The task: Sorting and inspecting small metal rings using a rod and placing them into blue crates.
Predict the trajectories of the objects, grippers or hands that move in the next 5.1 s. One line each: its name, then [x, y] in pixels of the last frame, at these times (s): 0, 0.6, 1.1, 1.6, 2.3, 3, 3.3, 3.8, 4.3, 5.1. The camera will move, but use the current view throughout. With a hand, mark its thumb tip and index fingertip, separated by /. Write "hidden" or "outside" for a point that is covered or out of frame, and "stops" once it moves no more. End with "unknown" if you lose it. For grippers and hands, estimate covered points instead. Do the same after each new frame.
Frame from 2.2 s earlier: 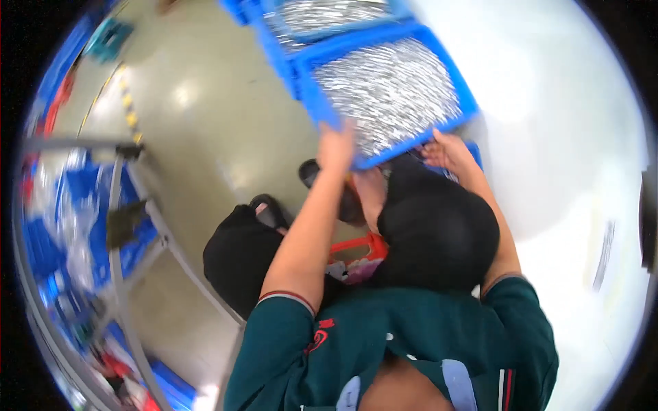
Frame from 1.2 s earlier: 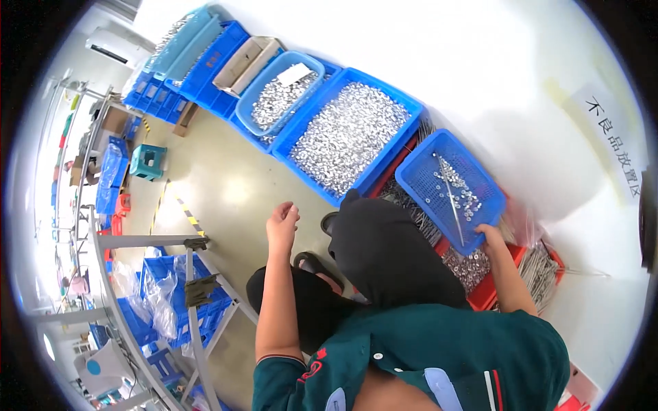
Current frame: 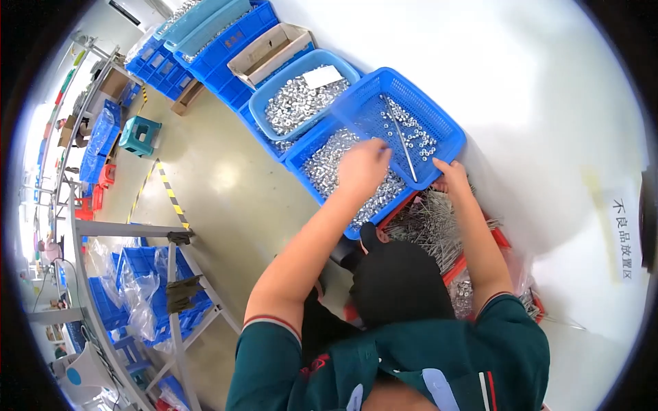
blue perforated basket: [399, 127] [397, 141] stops
thin metal rod: [401, 139] [386, 142] [312, 176] [319, 180] [338, 210] [342, 207] [346, 203] [339, 202] [349, 209] [364, 223]
handful of small metal rings: hidden hidden hidden hidden [360, 173] [361, 182] [362, 174] [363, 180] [370, 175] [383, 182]
left hand: [387, 155]/[382, 151] [396, 144]/[392, 135] [309, 204]/[316, 192] [304, 227]/[312, 229] [337, 253]/[343, 257] [336, 251]/[338, 252] [339, 249]/[343, 250] [335, 245]/[341, 247] [340, 252]/[345, 253] [357, 260]/[357, 261]
right hand: [435, 159]/[434, 163] [443, 169]/[440, 174] [371, 197]/[373, 184] [338, 190]/[337, 178] [357, 153]/[346, 160] [354, 159]/[342, 165] [354, 156]/[345, 161] [353, 163]/[347, 166] [360, 153]/[356, 160] [371, 173]/[373, 176]

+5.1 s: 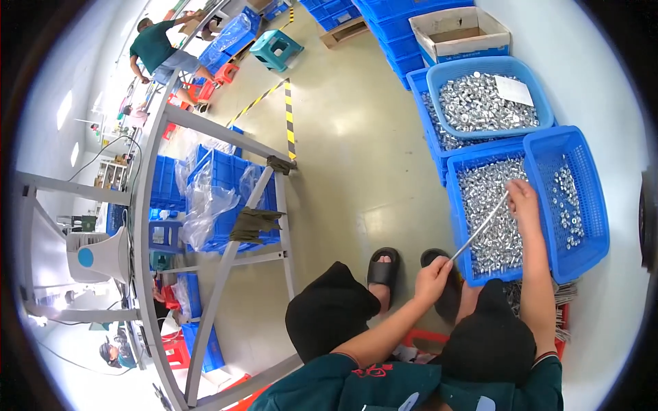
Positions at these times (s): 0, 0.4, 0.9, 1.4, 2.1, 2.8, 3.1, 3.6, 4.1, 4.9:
thin metal rod: [478, 229] [461, 203] [459, 210] [457, 206] [461, 206] [464, 195] [463, 191] [462, 207] stops
handful of small metal rings: [513, 199] [499, 191] [496, 189] [499, 185] [499, 186] [489, 196] [486, 207] [498, 191] stops
left hand: [451, 261]/[449, 261] [438, 244]/[440, 247] [432, 246]/[433, 248] [432, 242]/[433, 245] [434, 240]/[434, 253] [441, 236]/[442, 250] [441, 230]/[440, 245] [435, 242]/[431, 257] stops
right hand: [507, 184]/[507, 188] [497, 171]/[489, 171] [494, 162]/[495, 167] [487, 163]/[490, 165] [493, 161]/[488, 162] [482, 171]/[472, 168] [470, 191]/[464, 192] [495, 168]/[488, 166] [498, 165]/[487, 166] [499, 163]/[487, 162]

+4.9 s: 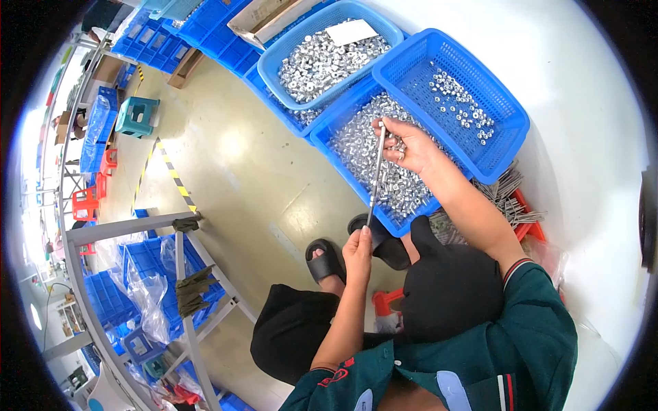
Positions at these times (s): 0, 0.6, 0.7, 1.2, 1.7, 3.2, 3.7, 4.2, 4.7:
thin metal rod: [375, 179] [372, 177] [368, 179] [360, 168] [360, 170] [365, 176] [362, 170] [372, 180] [374, 181]
handful of small metal rings: [398, 146] [401, 144] [398, 145] [387, 172] [397, 153] [391, 167] [398, 159] [404, 149] [403, 149]
left hand: [365, 228]/[370, 243] [360, 227]/[365, 244] [355, 228]/[361, 242] [357, 218]/[364, 236] [354, 218]/[361, 236] [356, 226]/[361, 244] [355, 218]/[362, 234] [358, 228]/[365, 243] [358, 230]/[364, 245]
right hand: [388, 119]/[376, 125] [386, 119]/[377, 129] [381, 123]/[374, 132] [364, 154]/[359, 163] [383, 133]/[376, 137] [366, 159]/[368, 157] [383, 140]/[372, 145] [394, 122]/[387, 129] [388, 125]/[380, 131]

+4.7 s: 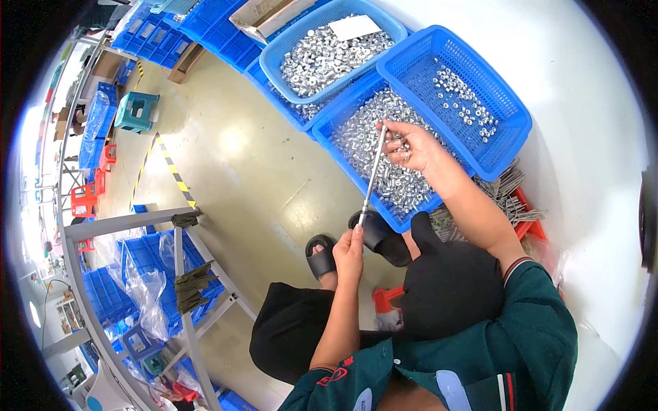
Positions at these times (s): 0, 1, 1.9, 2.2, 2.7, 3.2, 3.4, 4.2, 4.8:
thin metal rod: [372, 179] [356, 171] [374, 179] [365, 182] [358, 175] [373, 182] [375, 182] [366, 184] [357, 174]
handful of small metal rings: [402, 146] [383, 172] [399, 146] [393, 150] [394, 152] [400, 144] [400, 145] [396, 148] [399, 152]
right hand: [387, 123]/[378, 128] [363, 159]/[359, 165] [386, 116]/[384, 127] [376, 124]/[373, 139] [382, 135]/[373, 137] [391, 118]/[384, 124] [390, 117]/[383, 124] [379, 125]/[378, 135] [383, 138]/[375, 136]

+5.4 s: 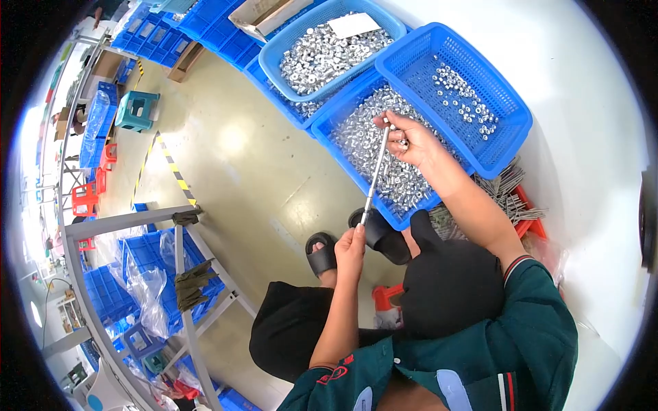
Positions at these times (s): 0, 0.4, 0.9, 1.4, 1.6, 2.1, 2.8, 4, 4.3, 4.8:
thin metal rod: [374, 179] [370, 177] [357, 170] [373, 177] [369, 181] [357, 169] [372, 179] [367, 172] [367, 174] [372, 178]
handful of small metal rings: [401, 141] [399, 139] [396, 161] [403, 141] [402, 139] [399, 146] [402, 140] [401, 141] [401, 142] [405, 137]
right hand: [390, 113]/[383, 118] [385, 120]/[379, 125] [374, 145]/[367, 148] [389, 117]/[384, 123] [380, 125]/[382, 126] [387, 129]/[377, 131] [384, 119]/[383, 127] stops

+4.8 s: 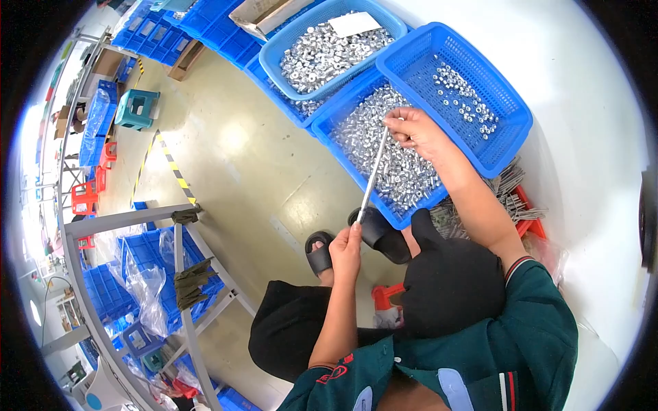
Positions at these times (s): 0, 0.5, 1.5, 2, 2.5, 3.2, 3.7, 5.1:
thin metal rod: [372, 178] [373, 179] [345, 106] [301, 66] [325, 93] [334, 67] [306, 67] [317, 73]
handful of small metal rings: [405, 137] [392, 131] [366, 120] [383, 45] [391, 27] [375, 35] [383, 34] hidden
left hand: [355, 223]/[360, 240] [358, 224]/[363, 242] [339, 157]/[345, 169] [282, 134]/[292, 160] [284, 169]/[288, 192] [303, 145]/[306, 174] [287, 139]/[295, 166] [283, 151]/[291, 178]
right hand: [387, 118]/[386, 123] [382, 117]/[381, 122] [349, 107]/[352, 113] [347, 20]/[354, 36] outside/[367, 12] [332, 7]/[355, 18] [350, 18]/[341, 25] [317, 15]/[330, 26]

